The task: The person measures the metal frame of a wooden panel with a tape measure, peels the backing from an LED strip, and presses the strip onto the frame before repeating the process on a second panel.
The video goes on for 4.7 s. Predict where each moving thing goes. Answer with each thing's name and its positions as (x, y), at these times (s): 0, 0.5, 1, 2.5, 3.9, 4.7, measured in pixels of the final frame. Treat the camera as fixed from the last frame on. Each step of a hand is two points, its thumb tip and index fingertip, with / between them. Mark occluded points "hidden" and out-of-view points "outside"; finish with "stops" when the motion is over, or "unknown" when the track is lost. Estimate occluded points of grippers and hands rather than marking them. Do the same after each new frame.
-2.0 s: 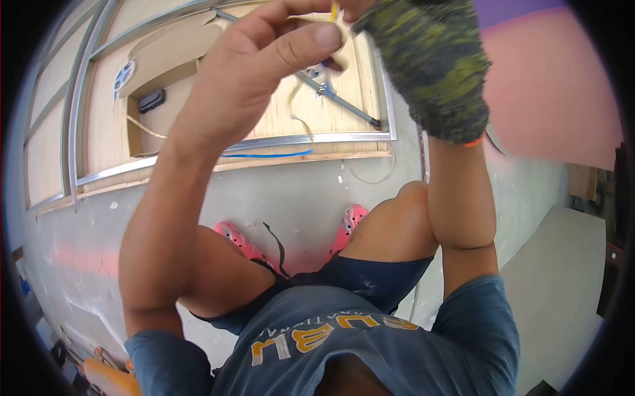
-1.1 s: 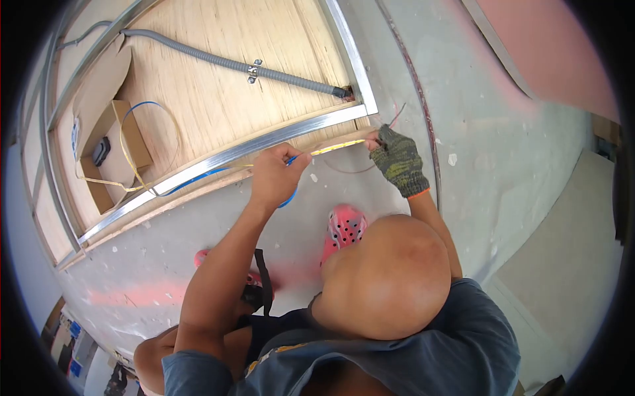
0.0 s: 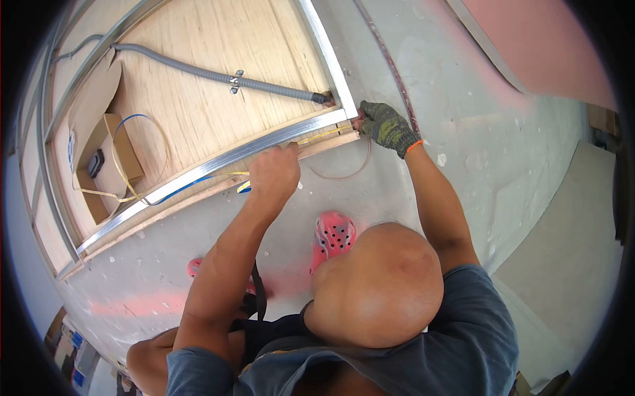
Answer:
yellow LED strip: (325, 135) (326, 134) (324, 136) (319, 137) (317, 138) (230, 175)
left hand: (285, 161)/(291, 151) (289, 159)/(293, 150) (290, 157)/(292, 151) (287, 157)/(283, 160) (281, 159)/(285, 154) (284, 163)/(280, 164)
right hand: (357, 125)/(361, 121) (357, 123)/(359, 121) (363, 129)/(356, 124) (359, 132)/(346, 130) (361, 134)/(351, 129) (298, 179)/(300, 146)

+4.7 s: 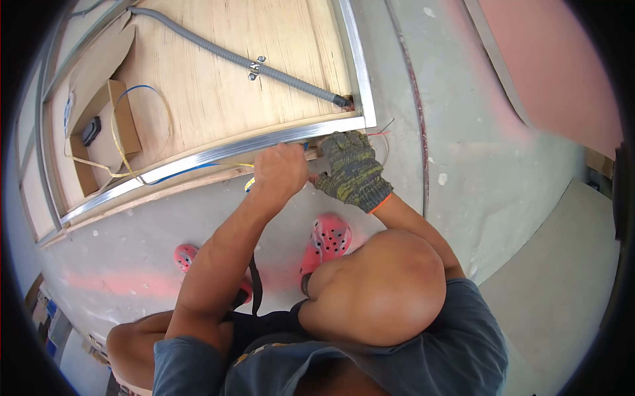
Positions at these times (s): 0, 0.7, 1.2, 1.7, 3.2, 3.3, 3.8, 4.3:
yellow LED strip: (238, 165) (322, 144) (297, 152) (242, 167) (245, 163) (241, 165) (241, 164) (235, 166)
blue backing tape: (184, 172) (189, 170) (187, 172) (110, 221) (144, 165) stops
left hand: (296, 162)/(291, 162) (294, 159)/(293, 158) (277, 160)/(275, 161) (55, 254)/(51, 255) (231, 166)/(221, 167) (229, 166)/(218, 167) (216, 171)/(211, 173) (205, 179)/(205, 178)
right hand: (309, 180)/(315, 147) (332, 174)/(343, 147) (313, 223)/(311, 194) (316, 174)/(321, 149) (264, 196)/(256, 165) (259, 198)/(250, 166) (287, 188)/(287, 152) (354, 169)/(365, 143)

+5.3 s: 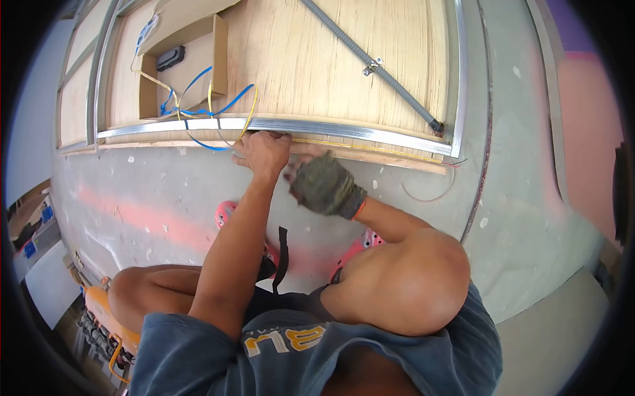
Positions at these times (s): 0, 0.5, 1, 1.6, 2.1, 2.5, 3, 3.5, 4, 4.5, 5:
yellow LED strip: (308, 142) (308, 142) (304, 141) (301, 141) (250, 121) (208, 116) (125, 109) (138, 113) (142, 114) (132, 125) (196, 136)
blue backing tape: (206, 112) (206, 112) (206, 112) (206, 112) (206, 112) (206, 112) (222, 103) (177, 64) (79, 107) (123, 127) (123, 127)
left hand: (286, 138)/(279, 139) (283, 136)/(267, 140) (285, 135)/(267, 139) (287, 136)/(267, 138) (285, 141)/(264, 138) (231, 150)/(236, 143) (131, 110)/(130, 91) (81, 83)/(84, 79) unknown
right hand: (294, 194)/(292, 169) (302, 197)/(301, 177) (304, 184)/(302, 154) (318, 174)/(316, 152) (391, 183)/(401, 158) (238, 129)/(247, 112) (171, 132)/(187, 125) (156, 137)/(177, 132) (160, 152)/(177, 144) (167, 161)/(164, 145) (235, 160)/(247, 140)

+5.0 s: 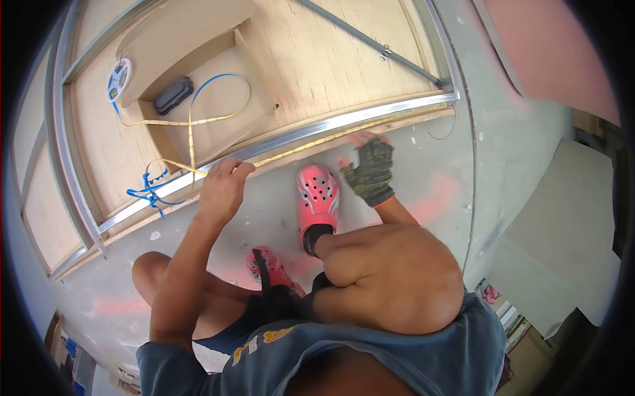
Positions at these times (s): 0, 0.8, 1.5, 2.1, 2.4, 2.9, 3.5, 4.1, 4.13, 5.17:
yellow LED strip: (283, 154) (276, 154) (207, 192) (195, 170) (196, 176) (197, 183) (194, 166) (149, 148) (169, 226) (132, 208)
blue backing tape: (149, 192) (149, 192) (149, 192) (149, 192) (149, 192) (149, 192) (149, 192) (149, 192) (149, 192) (129, 199)
left hand: (243, 174)/(248, 165) (246, 181)/(248, 168) (257, 180)/(249, 168) (261, 188)/(251, 168) (254, 181)/(249, 162) (254, 180)/(249, 160) (241, 186)/(244, 166) (150, 189)/(152, 164) (138, 166)/(139, 139) unknown
right hand: (341, 158)/(350, 136) (394, 125)/(398, 111) (275, 188)/(270, 162) (260, 187)/(241, 165) (280, 174)/(279, 152) (413, 119)/(417, 109) (267, 194)/(262, 182) (187, 230)/(180, 215) (178, 236)/(174, 220) unknown

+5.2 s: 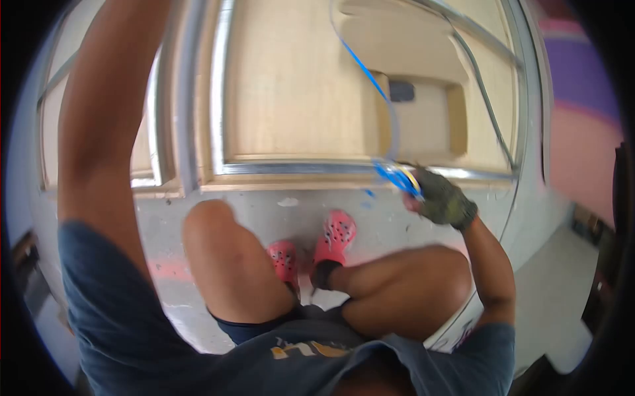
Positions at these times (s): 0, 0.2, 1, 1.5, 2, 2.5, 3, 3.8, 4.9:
yellow LED strip: (407, 180) (408, 173) (388, 159) (371, 166) (364, 173) (361, 161) (337, 174) (326, 189) (318, 179)
blue backing tape: (388, 169) (395, 170) (285, 58) (287, 60) (287, 60) (287, 60) outside (290, 58) (290, 58)

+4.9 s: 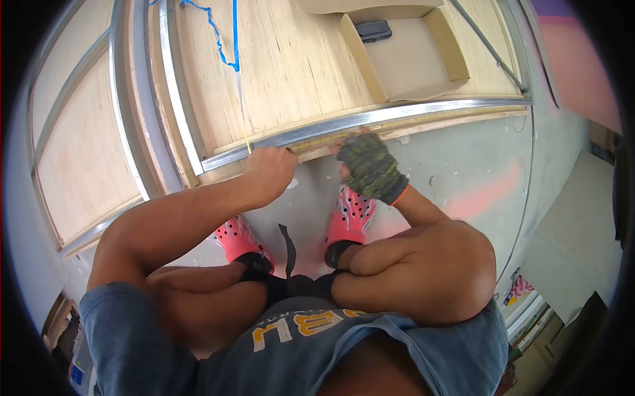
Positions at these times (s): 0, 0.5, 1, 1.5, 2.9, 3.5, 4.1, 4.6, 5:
yellow LED strip: (308, 148) (251, 149) (310, 145) (314, 145) (225, 174) (216, 174) (213, 175) (206, 178) (202, 180)
left hand: (284, 178)/(279, 170) (282, 171)/(283, 170) (281, 171)/(285, 163) (280, 173)/(278, 162) (195, 198)/(203, 188) (198, 190)/(208, 176) (194, 195)/(207, 173) (196, 195)/(203, 181) (192, 194)/(200, 181)
right hand: (349, 161)/(337, 149) (312, 169)/(303, 155) (358, 151)/(364, 135) (444, 120)/(449, 117) (258, 201)/(248, 172) (226, 200)/(228, 171) (217, 201)/(220, 172) (205, 209)/(203, 176) (204, 210)/(203, 181)

